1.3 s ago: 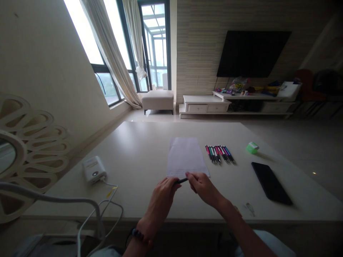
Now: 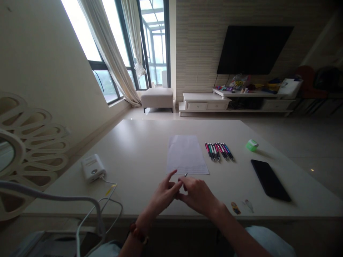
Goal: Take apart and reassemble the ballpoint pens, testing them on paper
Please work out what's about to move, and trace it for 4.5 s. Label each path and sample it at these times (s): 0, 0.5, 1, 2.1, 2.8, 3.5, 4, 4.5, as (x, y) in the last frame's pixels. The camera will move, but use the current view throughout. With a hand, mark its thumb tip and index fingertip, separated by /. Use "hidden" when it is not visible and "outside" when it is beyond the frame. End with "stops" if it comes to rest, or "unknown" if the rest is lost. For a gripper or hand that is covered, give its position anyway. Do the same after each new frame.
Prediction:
green ballpoint pen: (181, 180) (209, 164) (198, 165) (179, 163) (184, 158) (208, 151) (206, 149) (205, 151)
left hand: (181, 179)/(177, 169) (175, 186)/(174, 173) (179, 193)/(178, 180) (178, 195)/(181, 182) (178, 189)/(177, 176) (180, 189)/(181, 176) (179, 190)/(182, 178) (176, 183)/(176, 190)
right hand: (178, 193)/(179, 185) (210, 150)/(200, 156) (198, 148)/(194, 157) (173, 165)/(172, 169) (180, 162)/(181, 154) (207, 157)/(208, 145) (206, 151)/(207, 147) (195, 159)/(197, 167)

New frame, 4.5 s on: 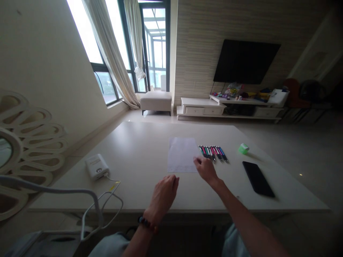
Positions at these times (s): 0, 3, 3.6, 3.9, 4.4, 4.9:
bunch of colored pens: (215, 153) (213, 150) (161, 175) (137, 165) (131, 161) (129, 163)
left hand: (178, 179)/(177, 187) (213, 233)/(216, 233) (171, 172)/(172, 170) (145, 159)/(143, 161) (140, 155)/(128, 152) (142, 156)/(129, 152)
right hand: (194, 160)/(195, 167) (211, 152)/(212, 153) (161, 193)/(166, 162) (192, 168)/(190, 160) (196, 162)/(198, 154) (200, 158)/(203, 151)

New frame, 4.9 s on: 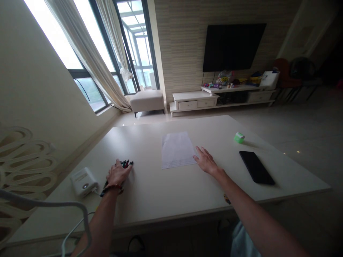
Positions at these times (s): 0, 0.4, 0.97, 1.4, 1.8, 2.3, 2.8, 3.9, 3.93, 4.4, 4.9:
green ballpoint pen: hidden hidden hidden (132, 169) (145, 160) (179, 172) (180, 175) (179, 179) (179, 180) (174, 172) (175, 175)
left hand: (132, 164)/(118, 161) (130, 167)/(118, 164) (123, 166)/(123, 170) (130, 176)/(128, 177) (149, 163)/(149, 166) (175, 172)/(173, 168) (178, 179)/(178, 179) (179, 175)/(180, 188) (178, 175)/(181, 188) (172, 174)/(174, 174) (175, 177)/(176, 177)
right hand: (194, 156)/(197, 147) (199, 156)/(201, 147) (214, 145)/(217, 154) (228, 149)/(234, 155) (200, 151)/(203, 161) (184, 166)/(194, 174) (181, 168)/(186, 180) (183, 169)/(188, 180) (183, 169)/(188, 180) (178, 168)/(179, 176) (178, 174)/(179, 175)

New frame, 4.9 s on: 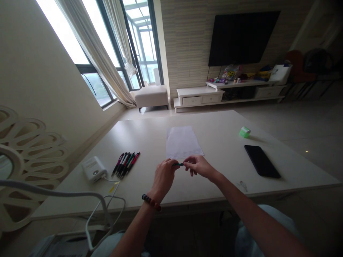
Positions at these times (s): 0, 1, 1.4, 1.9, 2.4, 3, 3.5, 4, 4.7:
green ballpoint pen: (180, 164) (181, 165) (184, 163) (183, 167) (180, 178) (175, 180) (174, 185) stops
black pen grip with silver tip: hidden hidden (188, 155) (188, 154) (204, 144) (195, 168) stops
thin pen ink refill: hidden hidden hidden hidden (186, 161) (178, 160) (175, 164) (172, 164) (180, 155)
left hand: (179, 166)/(180, 166) (178, 168)/(179, 168) (185, 167)/(186, 168) (186, 164)/(188, 170) (186, 167)/(186, 172) (180, 167)/(180, 170) (179, 170)/(179, 174) stops
right hand: (182, 163)/(184, 164) (184, 161)/(186, 165) (187, 155)/(186, 155) (188, 153)/(186, 150) (203, 142)/(202, 139) (190, 154)/(190, 156) (186, 154)/(187, 157) (183, 159)/(184, 164) (183, 150)/(183, 153)

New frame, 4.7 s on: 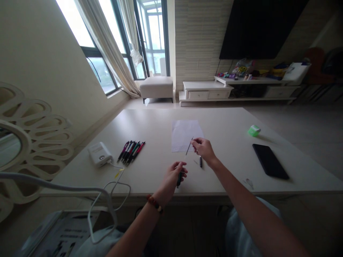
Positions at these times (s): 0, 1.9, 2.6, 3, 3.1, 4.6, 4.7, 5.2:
green ballpoint pen: (180, 178) (189, 161) (185, 160) (178, 165) (178, 164) (185, 157) (183, 159) (178, 155)
thin pen ink refill: (189, 146) (196, 161) (196, 161) (189, 161) (187, 158) (191, 147) (190, 149) (182, 145)
left hand: (184, 162)/(185, 165) (199, 234)/(195, 237) (185, 162)/(185, 165) (179, 169)/(177, 169) (179, 168)/(178, 168) (187, 161)/(188, 158) (187, 159)/(190, 156) (183, 149)/(186, 153)
right hand: (191, 143)/(190, 146) (208, 226)/(201, 229) (193, 165)/(193, 163) (189, 167)/(190, 165) (188, 165)/(190, 164) (188, 146)/(189, 151) (187, 148)/(188, 153) (195, 162)/(197, 160)

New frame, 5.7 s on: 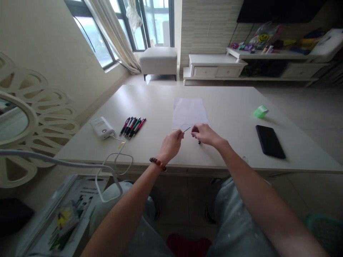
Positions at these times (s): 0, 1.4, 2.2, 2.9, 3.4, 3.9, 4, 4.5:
black pen grip with silver tip: (199, 141) (199, 141) (199, 141) (199, 122) (194, 124) (187, 128) (186, 129) (189, 131)
right hand: (193, 134)/(192, 134) (195, 128)/(194, 128) (190, 131)/(190, 130) (201, 118)/(201, 122) (196, 120)/(197, 123) (190, 125)/(191, 128) (189, 127)/(189, 130) (190, 127)/(194, 137)

